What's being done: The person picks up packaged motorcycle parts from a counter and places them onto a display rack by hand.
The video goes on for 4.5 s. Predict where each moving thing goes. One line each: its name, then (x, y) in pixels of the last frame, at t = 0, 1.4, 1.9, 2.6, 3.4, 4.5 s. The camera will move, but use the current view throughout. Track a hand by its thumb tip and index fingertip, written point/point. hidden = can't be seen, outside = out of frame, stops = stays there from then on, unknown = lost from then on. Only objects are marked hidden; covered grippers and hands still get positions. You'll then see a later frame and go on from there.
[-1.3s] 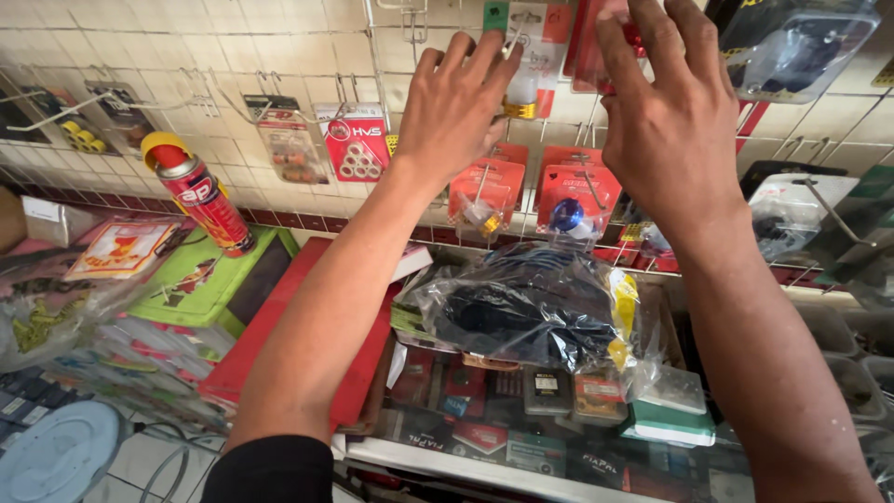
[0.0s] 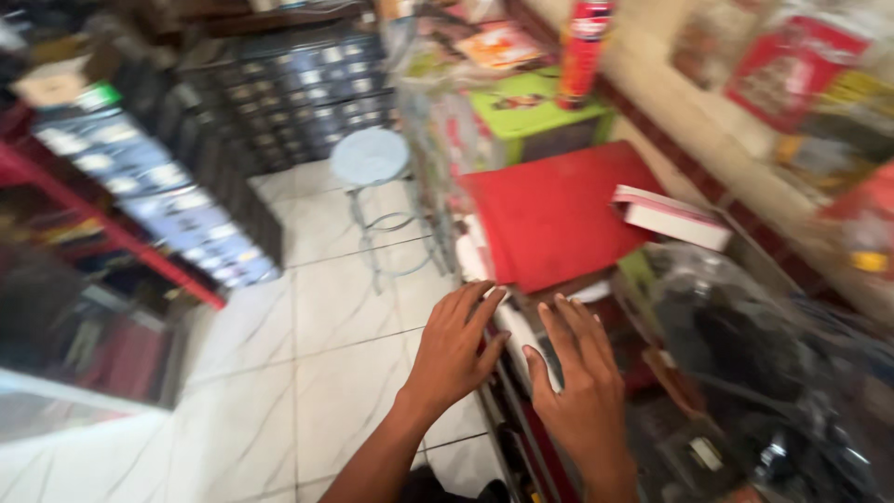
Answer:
left hand: (504, 338)/(501, 289) outside unknown
right hand: (531, 349)/(544, 305) outside unknown

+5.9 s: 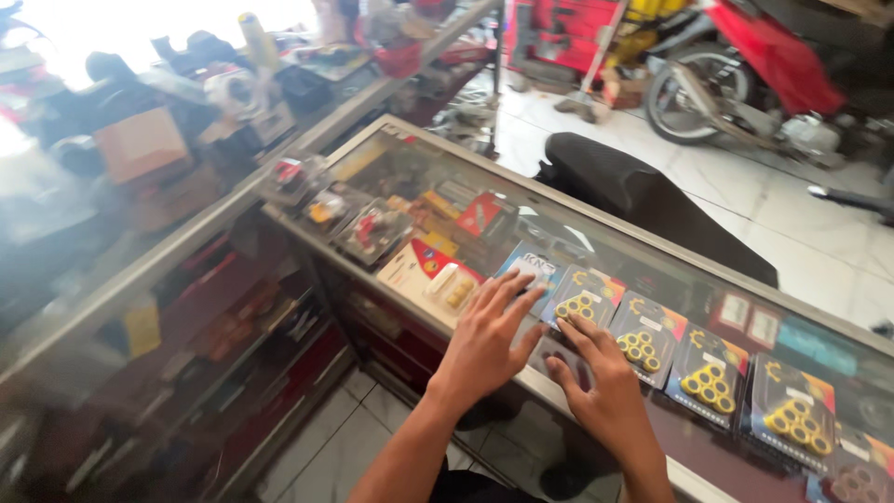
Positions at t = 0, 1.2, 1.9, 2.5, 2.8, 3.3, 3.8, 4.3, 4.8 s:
blue KNZ blister pack: (531, 271) (594, 241) (601, 248) (562, 272) (559, 277) (559, 278) (553, 271) (547, 255) (592, 306)
left hand: (542, 328)/(541, 288) (582, 236)/(576, 237) (604, 245)/(579, 236) (571, 269)/(542, 263) (568, 273)/(537, 255) (564, 278)/(533, 249) (557, 271)/(546, 260) (554, 256)/(539, 225) (585, 314)/(587, 267)
right hand: (552, 362)/(563, 321) (565, 257)/(589, 223) (571, 264)/(615, 240) (551, 275)/(570, 258) (545, 279)/(565, 260) (546, 280)/(563, 260) (538, 284)/(555, 262) (546, 285)/(581, 260) (579, 333)/(636, 312)

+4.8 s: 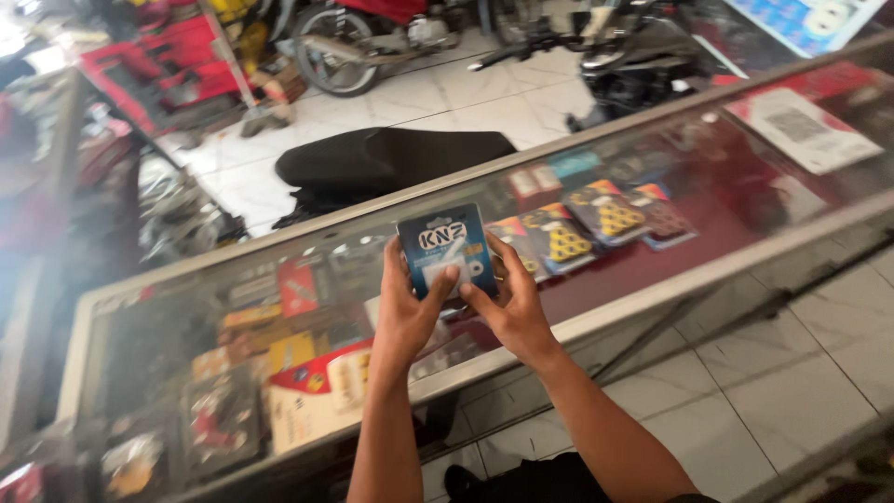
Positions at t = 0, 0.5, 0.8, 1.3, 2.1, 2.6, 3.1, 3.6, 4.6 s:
blue KNZ blister pack: (446, 256) (578, 319) (677, 372) outside outside outside outside outside outside
left hand: (454, 270)/(418, 232) (561, 362)/(525, 282) (651, 415)/(622, 320) outside outside outside outside outside outside
right hand: (462, 287)/(479, 233) (587, 357)/(624, 296) (684, 416)/(734, 362) outside outside outside outside outside outside

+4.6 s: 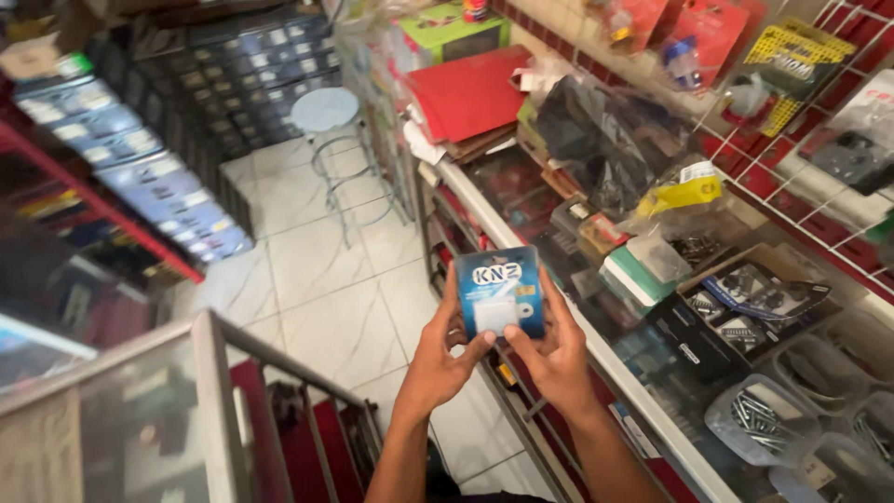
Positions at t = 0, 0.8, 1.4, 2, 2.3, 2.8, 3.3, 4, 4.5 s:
blue KNZ blister pack: (499, 293) (423, 197) (422, 109) (492, 71) (512, 51) outside outside outside outside
left hand: (494, 336)/(450, 264) (388, 209)/(367, 151) (397, 104)/(382, 59) (457, 33)/(459, 1) outside outside outside outside outside
right hand: (510, 328)/(542, 269) (402, 206)/(442, 159) (408, 100)/(440, 61) (472, 54)/(515, 29) (483, 31)/(531, 5) outside outside outside outside

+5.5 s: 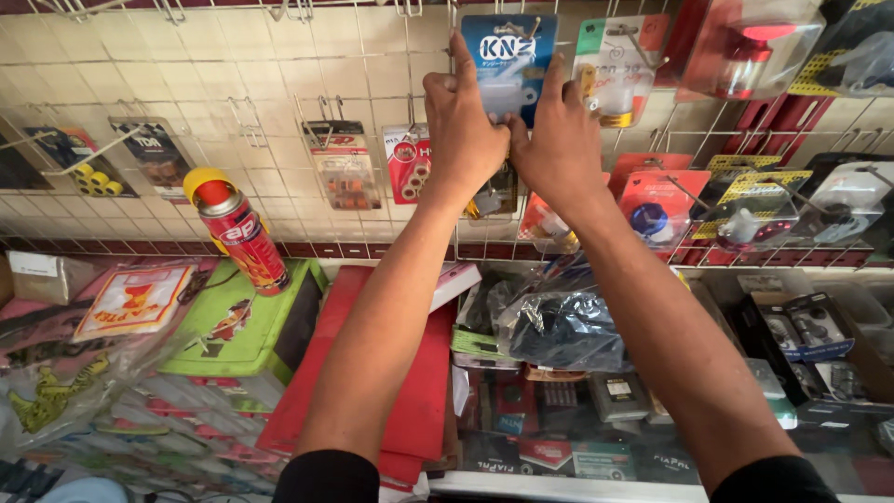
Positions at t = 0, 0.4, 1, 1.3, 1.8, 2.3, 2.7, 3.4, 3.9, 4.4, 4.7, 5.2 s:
left hand: (502, 119)/(449, 34) (499, 128)/(449, 42) (496, 134)/(441, 58) (502, 158)/(454, 77) (517, 257)/(506, 185) (513, 349)/(493, 290) (453, 496)/(405, 460) outside outside unknown
right hand: (512, 121)/(567, 50) (512, 129)/(555, 46) (509, 141)/(552, 58) (517, 166)/(547, 91) (541, 271)/(541, 211) (533, 357)/(523, 307) (466, 488)/(439, 446) outside outside unknown

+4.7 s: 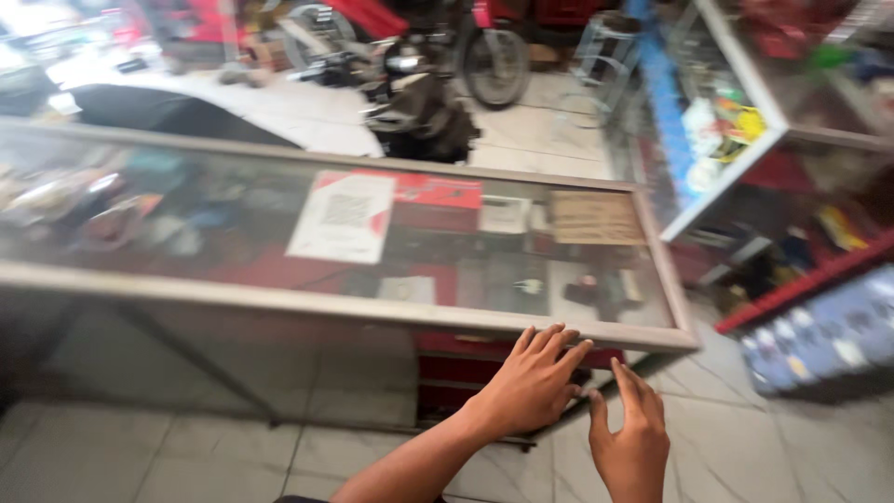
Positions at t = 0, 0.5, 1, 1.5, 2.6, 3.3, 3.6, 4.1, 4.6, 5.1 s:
left hand: (574, 391)/(586, 340) (468, 359)/(463, 310) (339, 364)/(321, 318) (123, 426)/(86, 382) outside outside outside outside outside outside
right hand: (594, 391)/(615, 358) (488, 350)/(496, 313) (363, 355)/(362, 316) (147, 418)/(134, 375) outside outside outside outside outside outside

